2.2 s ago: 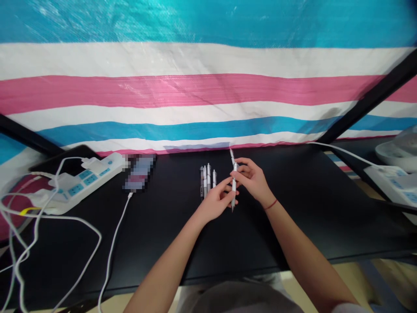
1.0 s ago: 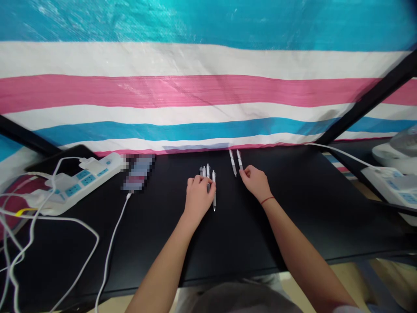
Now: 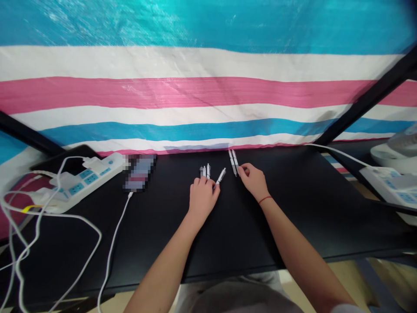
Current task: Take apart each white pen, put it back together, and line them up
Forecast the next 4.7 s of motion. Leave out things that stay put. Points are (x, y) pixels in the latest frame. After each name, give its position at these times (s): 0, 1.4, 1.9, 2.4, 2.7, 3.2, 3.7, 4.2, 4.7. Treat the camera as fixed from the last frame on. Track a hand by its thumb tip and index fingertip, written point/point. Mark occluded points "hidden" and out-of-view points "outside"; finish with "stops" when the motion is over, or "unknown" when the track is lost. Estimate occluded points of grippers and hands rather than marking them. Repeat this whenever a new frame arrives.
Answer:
white pen: (218, 181) (229, 172) (228, 173) (228, 172) (228, 172) (229, 173) (228, 173) (230, 170) (239, 166)
left hand: (218, 185)/(215, 186) (211, 177)/(214, 172) (213, 176)/(214, 172) (212, 176)/(215, 171) (212, 176)/(215, 171) (213, 175)/(215, 171) (213, 176)/(215, 171) (211, 175)/(214, 170) (208, 172)/(210, 169)
right hand: (239, 168)/(239, 171) (244, 175)/(242, 171) (246, 174)/(245, 170) (246, 169)/(243, 169) (245, 171)/(244, 167) (247, 168)/(244, 174) (244, 172)/(245, 174) (245, 173)/(245, 167) (253, 166)/(252, 163)

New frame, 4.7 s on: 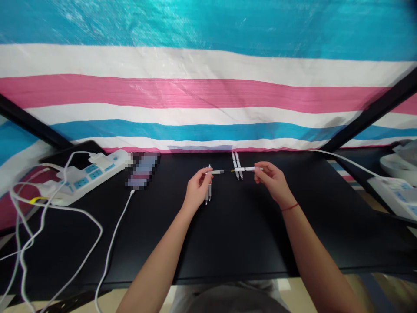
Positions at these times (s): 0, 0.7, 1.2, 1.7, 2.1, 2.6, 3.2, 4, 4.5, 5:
white pen: (242, 170) (247, 165) (245, 168) (242, 171) (234, 173) stops
right hand: (256, 170)/(255, 167) (263, 166)/(263, 165) (259, 170)/(260, 166) (256, 172)/(256, 168) (252, 175)/(252, 169) (251, 176)/(251, 170) (251, 178)/(248, 172) (253, 173)/(251, 171) (253, 173)/(252, 178) (252, 175)/(249, 172)

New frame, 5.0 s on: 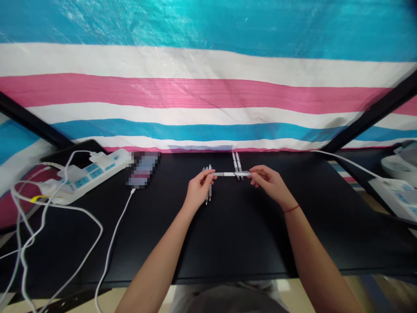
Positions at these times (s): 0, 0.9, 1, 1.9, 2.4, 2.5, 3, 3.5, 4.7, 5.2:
white pen: (232, 174) (242, 184) (245, 187) (238, 187) stops
left hand: (213, 175)/(215, 171) (230, 191)/(233, 193) (239, 200)/(242, 195) (242, 200)/(236, 199) stops
right hand: (252, 175)/(250, 173) (255, 169)/(255, 166) (254, 170)/(257, 166) (239, 182)/(241, 165) (239, 180)/(240, 168) stops

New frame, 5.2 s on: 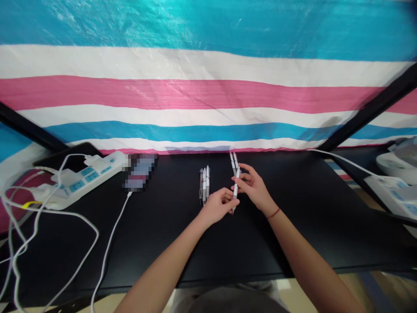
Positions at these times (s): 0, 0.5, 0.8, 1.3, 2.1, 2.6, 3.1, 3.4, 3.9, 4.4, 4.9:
white pen: (236, 190) (215, 175) (237, 162) (241, 165) stops
white pen: (208, 183) (208, 183) (208, 183) (208, 183) (211, 182) (222, 183) (224, 184) (225, 184) (229, 185) stops
left hand: (241, 201)/(235, 200) (227, 185)/(219, 186) (228, 184)/(224, 181) (228, 187)/(227, 186) (211, 188)/(207, 187) (216, 185)/(217, 183) (218, 186)/(220, 188) (221, 186)/(222, 189) (222, 187)/(223, 186) stops
right hand: (237, 179)/(238, 166) (227, 193)/(225, 194) (242, 177)/(243, 180) (244, 175)/(245, 179) (244, 175)/(243, 176) (241, 175)/(239, 179) (242, 178)/(241, 177) (243, 178)/(240, 180) (242, 176)/(244, 189) (244, 178)/(242, 182) (245, 175)/(247, 187)

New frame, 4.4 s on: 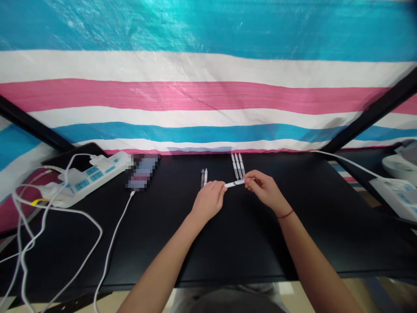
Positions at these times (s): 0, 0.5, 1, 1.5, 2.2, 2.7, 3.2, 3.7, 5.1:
white pen: (231, 184) (231, 184) (231, 182) (232, 176) stops
left hand: (224, 188)/(226, 188) (225, 189)/(226, 188) (224, 187)/(225, 177) (218, 182)/(219, 175) (217, 180)/(219, 176) stops
right hand: (245, 179)/(244, 182) (247, 176)/(248, 187) (250, 175)/(249, 182) (253, 174)/(249, 174) (253, 173)/(250, 173) (252, 173)/(250, 181) (248, 177)/(249, 179) (249, 178)/(248, 174) (254, 173)/(251, 171)

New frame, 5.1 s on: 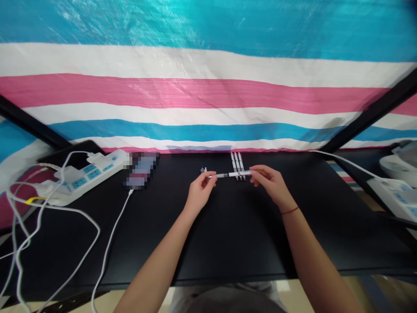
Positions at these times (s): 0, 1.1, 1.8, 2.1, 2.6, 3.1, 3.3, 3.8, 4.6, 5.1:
white pen: (233, 175) (232, 176) (231, 177) (231, 177) (231, 177) (232, 179) (236, 176) (242, 186) (240, 189) (240, 192)
left hand: (215, 178)/(215, 174) (215, 179)/(217, 175) (216, 179)/(217, 176) (215, 179)/(217, 175) (216, 178)/(217, 176) (218, 180)/(220, 178) (223, 184)/(223, 181) (242, 203)/(241, 191) (245, 202)/(240, 194) (244, 199)/(243, 200)
right hand: (254, 172)/(250, 170) (253, 174)/(250, 178) (250, 178)/(249, 180) (249, 178)/(249, 179) (250, 177)/(249, 179) (251, 177)/(250, 179) (252, 171)/(252, 166) (244, 178)/(247, 164) (241, 180)/(244, 167) (241, 182)/(243, 169)

